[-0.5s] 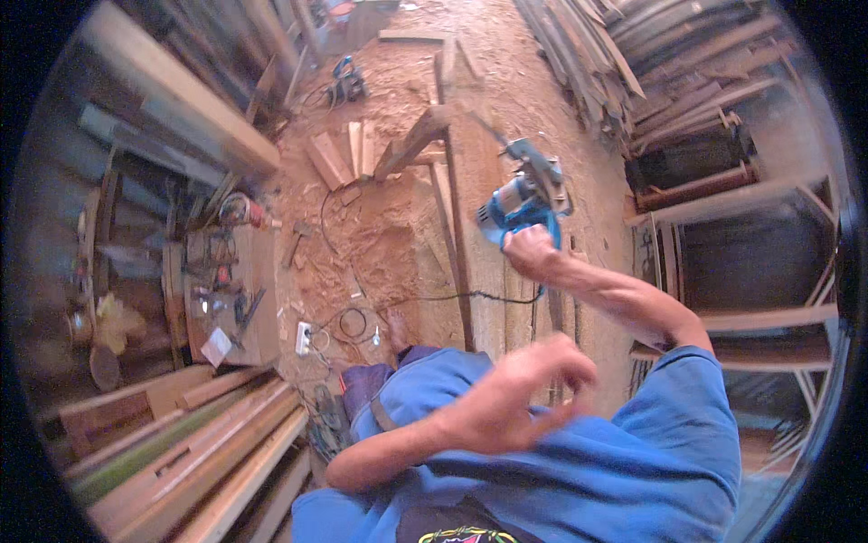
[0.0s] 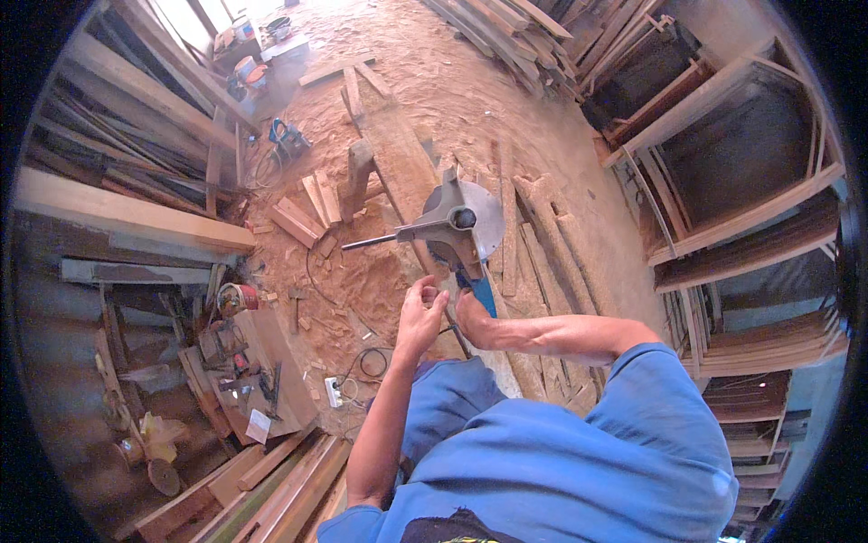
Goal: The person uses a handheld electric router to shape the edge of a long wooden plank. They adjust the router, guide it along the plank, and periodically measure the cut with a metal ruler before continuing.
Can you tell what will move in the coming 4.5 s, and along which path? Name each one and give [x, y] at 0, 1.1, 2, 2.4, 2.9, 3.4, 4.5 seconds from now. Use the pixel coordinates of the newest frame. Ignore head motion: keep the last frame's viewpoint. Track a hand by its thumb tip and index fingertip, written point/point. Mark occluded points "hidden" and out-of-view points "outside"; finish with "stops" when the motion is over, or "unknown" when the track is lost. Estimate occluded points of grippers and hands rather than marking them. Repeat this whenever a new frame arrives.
screwdriver with pale handle: hidden hidden [246, 395] [246, 395] [246, 395] [245, 392] [311, 410]
left hand: [445, 293]/[432, 279] [351, 403]/[341, 401] [363, 452]/[344, 450] [345, 451]/[329, 455] [338, 451]/[326, 456] [337, 452]/[326, 456] [334, 414]/[326, 402]
right hand: [443, 306]/[436, 303] [454, 357]/[429, 341] [328, 372]/[326, 370] [263, 378]/[262, 378] [263, 381]/[263, 375] [259, 383]/[255, 382] [318, 416]/[325, 407]

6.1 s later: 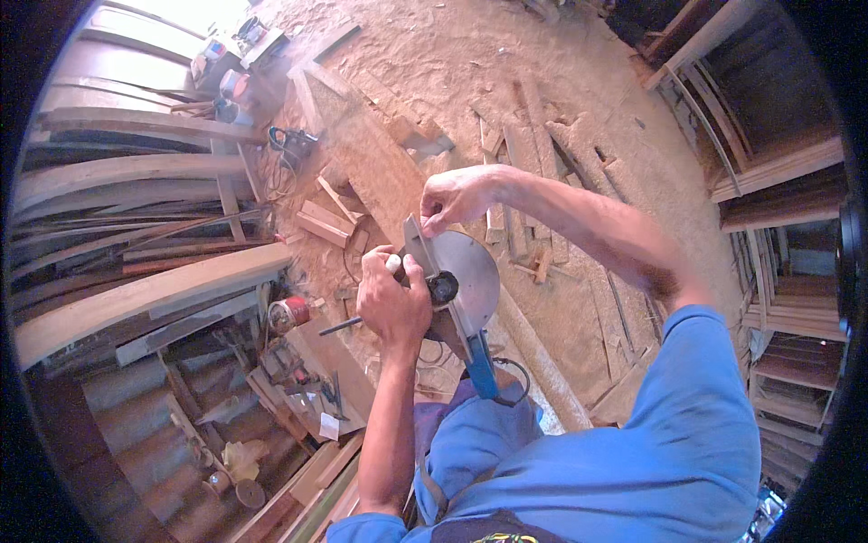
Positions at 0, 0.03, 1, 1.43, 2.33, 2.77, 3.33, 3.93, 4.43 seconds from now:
screwdriver with pale handle: [395, 265] [394, 266] [396, 259] [419, 244] [427, 241] [425, 246] [425, 247] [423, 250] [427, 237]
left hand: [407, 259]/[388, 253] [407, 259]/[388, 253] [414, 254]/[396, 248] [434, 247]/[421, 239] [441, 251]/[428, 243] [440, 253]/[424, 256] [441, 254]/[425, 257] [439, 255]/[423, 261] [432, 251]/[419, 248]
right hand: [429, 237]/[442, 231] [430, 237]/[443, 230] [433, 233]/[433, 228] [465, 237]/[471, 234] [489, 234]/[489, 243] [483, 241]/[481, 245] [485, 249]/[476, 245] [486, 242]/[477, 245] [483, 222]/[484, 223]

